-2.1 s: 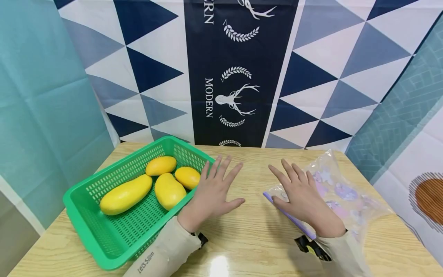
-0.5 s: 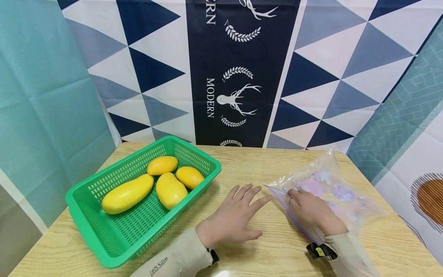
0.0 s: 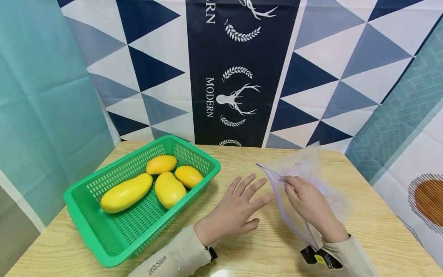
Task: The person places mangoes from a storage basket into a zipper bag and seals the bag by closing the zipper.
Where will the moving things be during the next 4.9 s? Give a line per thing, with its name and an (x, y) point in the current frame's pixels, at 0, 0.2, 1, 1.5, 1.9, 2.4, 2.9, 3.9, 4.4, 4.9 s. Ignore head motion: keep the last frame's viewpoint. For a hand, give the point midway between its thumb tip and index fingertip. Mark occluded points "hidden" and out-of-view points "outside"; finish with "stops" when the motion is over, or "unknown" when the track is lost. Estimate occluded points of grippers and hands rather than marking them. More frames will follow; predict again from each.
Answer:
clear zipper bag with purple seal: (305, 194) (295, 197) (284, 199) (282, 196) (279, 193) (281, 198) (284, 201) (276, 197) (276, 197) (280, 200)
left hand: (273, 209) (274, 210) (268, 203) (258, 197) (246, 185) (254, 191) (263, 207) (239, 205) (242, 202) (250, 202)
right hand: (290, 181) (286, 182) (283, 186) (292, 179) (297, 178) (295, 184) (297, 183) (310, 182) (307, 181) (305, 182)

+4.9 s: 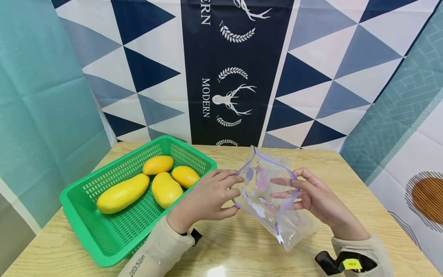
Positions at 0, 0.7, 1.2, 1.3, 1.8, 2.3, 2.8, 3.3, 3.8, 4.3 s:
left hand: (245, 201) (258, 200) (251, 199) (244, 196) (203, 163) (186, 164) (175, 179) (171, 187) (169, 186) (165, 185)

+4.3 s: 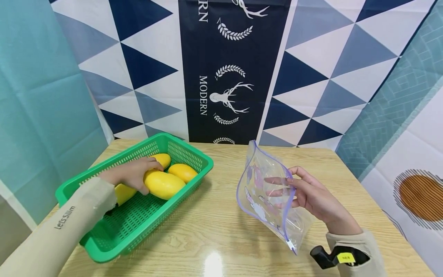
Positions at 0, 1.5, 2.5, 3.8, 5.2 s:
large plump yellow mango: (164, 185) (164, 180) (176, 167) hidden (260, 200)
left hand: (162, 182) (167, 174) (168, 156) (216, 180) (239, 192)

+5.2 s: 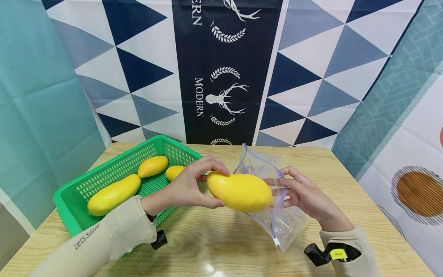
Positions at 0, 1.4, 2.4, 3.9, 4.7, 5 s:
clear zipper bag with purple seal: (274, 200) (269, 198) (268, 198) stops
large plump yellow mango: (240, 192) (235, 189) (241, 192) (254, 208) stops
left hand: (234, 190) (237, 189) (246, 191) (253, 191) (242, 180) (228, 170)

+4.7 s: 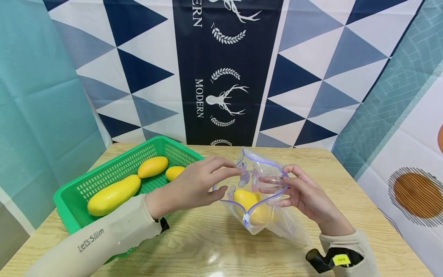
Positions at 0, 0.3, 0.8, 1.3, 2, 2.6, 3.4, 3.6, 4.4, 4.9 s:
small oval orange-yellow mango: (176, 174) (176, 174) (176, 174) (176, 174) (176, 174) (184, 179) (183, 179) stops
left hand: (242, 181) (227, 171) (205, 155) (189, 152) (186, 167) (187, 175) stops

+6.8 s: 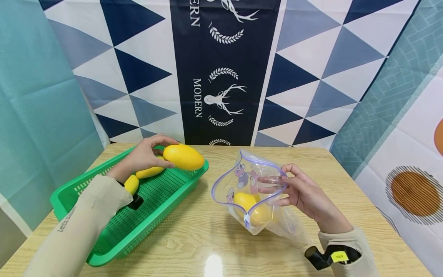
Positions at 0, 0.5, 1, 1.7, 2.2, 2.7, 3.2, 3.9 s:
large plump yellow mango: (254, 209) (254, 208) (253, 208) (256, 211) (261, 215) (268, 216) (273, 219) (277, 223)
small oval orange-yellow mango: (183, 157) (191, 159) (202, 166) (225, 186) (234, 188) (236, 191) (240, 194) (248, 201)
left hand: (184, 154) (189, 157) (198, 164) (224, 182) (235, 186) (239, 189) (245, 194) (253, 201)

